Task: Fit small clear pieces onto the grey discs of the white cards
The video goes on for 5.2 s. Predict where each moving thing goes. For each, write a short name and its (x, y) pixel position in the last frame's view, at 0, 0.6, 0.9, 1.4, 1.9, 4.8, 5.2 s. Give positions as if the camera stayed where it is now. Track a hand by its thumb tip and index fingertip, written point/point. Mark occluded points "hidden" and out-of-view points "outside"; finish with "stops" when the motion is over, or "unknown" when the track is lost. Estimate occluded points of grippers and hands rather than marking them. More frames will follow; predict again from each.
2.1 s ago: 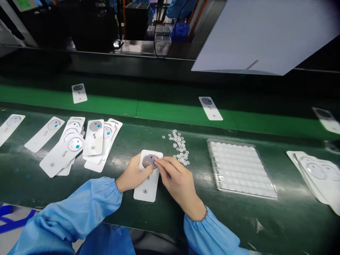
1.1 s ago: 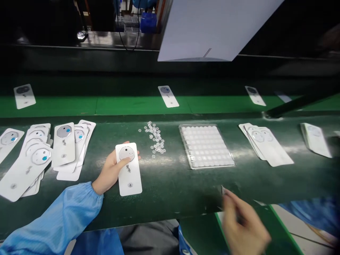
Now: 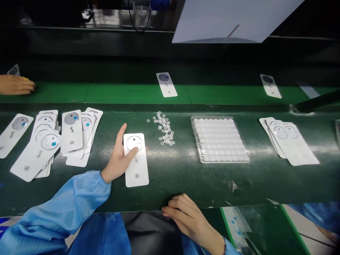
white card with grey disc: (136, 160) (134, 165) (134, 165) (134, 165) (132, 161) hidden (6, 80)
white card with grey disc: (166, 84) (166, 84) (166, 84) (166, 84) (166, 84) hidden (135, 157)
small clear round piece: hidden (151, 166) (149, 162) (148, 161) (143, 150) hidden hidden
left hand: (141, 148)/(125, 126) (151, 169)/(157, 164) (151, 166)/(150, 160) (151, 165)/(149, 161) (147, 159)/(138, 144) unknown
right hand: (169, 213)/(161, 213) (146, 166)/(154, 171) (148, 163)/(151, 169) (146, 162)/(149, 166) (144, 153)/(147, 156) unknown

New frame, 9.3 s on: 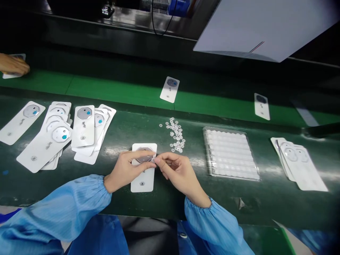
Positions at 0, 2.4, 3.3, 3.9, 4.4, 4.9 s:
white card with grey disc: (169, 89) hidden (147, 163) (145, 171) (144, 169) (146, 165)
blue-tabbed protective film: hidden hidden (143, 145) (148, 153) (157, 155) hidden
right hand: (154, 159)/(153, 164) (184, 151)/(167, 144) (150, 173)/(149, 183) (157, 156)/(148, 153) (162, 154)/(159, 158) (277, 232)/(276, 234)

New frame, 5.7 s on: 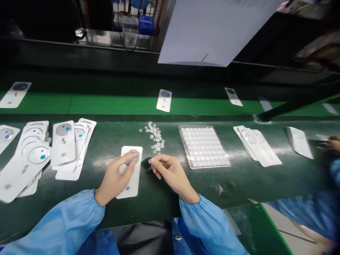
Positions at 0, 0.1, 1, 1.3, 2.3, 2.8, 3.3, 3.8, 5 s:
white card with grey disc: (129, 172) (130, 174) (126, 175) (125, 174) (124, 172) (22, 98) stops
white card with grey disc: (164, 100) (164, 100) (164, 100) (164, 100) (164, 100) (164, 100) (144, 103) (132, 169) (131, 171)
small clear round piece: (150, 161) (143, 164) (137, 162) (136, 162) hidden hidden hidden hidden hidden
blue-tabbed protective film: hidden hidden hidden hidden hidden hidden (152, 85) (135, 154) (136, 159)
left hand: (136, 164)/(138, 155) (141, 169)/(142, 160) (140, 168)/(128, 143) (141, 170)/(120, 139) (132, 155)/(129, 154) unknown
right hand: (151, 158)/(150, 165) (142, 163)/(143, 171) (138, 163)/(139, 168) (137, 162)/(138, 169) (154, 159)/(142, 157) (158, 158)/(146, 163) (165, 155)/(153, 150) (136, 183)/(139, 191) (137, 185)/(148, 195)

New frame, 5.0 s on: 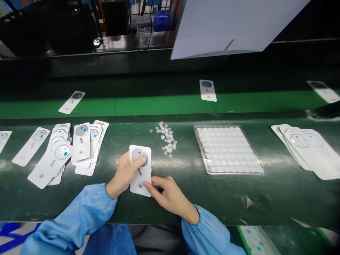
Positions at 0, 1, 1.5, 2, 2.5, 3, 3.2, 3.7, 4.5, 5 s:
white card with grey disc: (140, 171) (144, 178) (144, 179) (146, 179) (147, 180) (148, 181) (147, 180) (147, 181) (148, 179) (147, 176)
blue-tabbed protective film: (144, 159) (150, 165) (150, 163) (154, 166) (153, 164) (153, 165) (152, 166) (153, 167) (153, 165) (158, 165)
left hand: (148, 158)/(143, 158) (151, 167)/(151, 166) (150, 164)/(149, 166) (154, 169)/(152, 170) (153, 168)/(152, 170) (153, 169)/(153, 169) (154, 169)/(153, 170) (153, 170)/(153, 171) (152, 168)/(153, 167) (152, 166)/(151, 167)
right hand: (144, 185)/(156, 195) (155, 165)/(150, 163) (159, 163)/(157, 166) (158, 169)/(154, 163) (158, 168)/(151, 161) (159, 168)/(151, 163) (161, 168)/(151, 166) (161, 167)/(152, 169) (157, 168)/(151, 164) (159, 165)/(158, 168)

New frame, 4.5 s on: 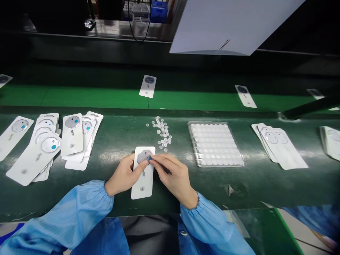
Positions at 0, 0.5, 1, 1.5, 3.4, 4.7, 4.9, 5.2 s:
white card with grey disc: (143, 173) (142, 170) (140, 174) (188, 147) (272, 134) stops
white card with grey disc: (148, 86) (148, 86) (148, 86) (148, 86) hidden hidden (136, 160) (128, 167)
blue-tabbed protective film: (150, 159) (155, 159) (218, 179) hidden hidden hidden hidden hidden
left hand: (149, 162)/(150, 161) (149, 160)/(148, 160) (148, 156)/(146, 153) (240, 142)/(217, 132) unknown
right hand: (154, 162)/(149, 157) (156, 159)/(155, 162) (215, 180)/(217, 183) unknown

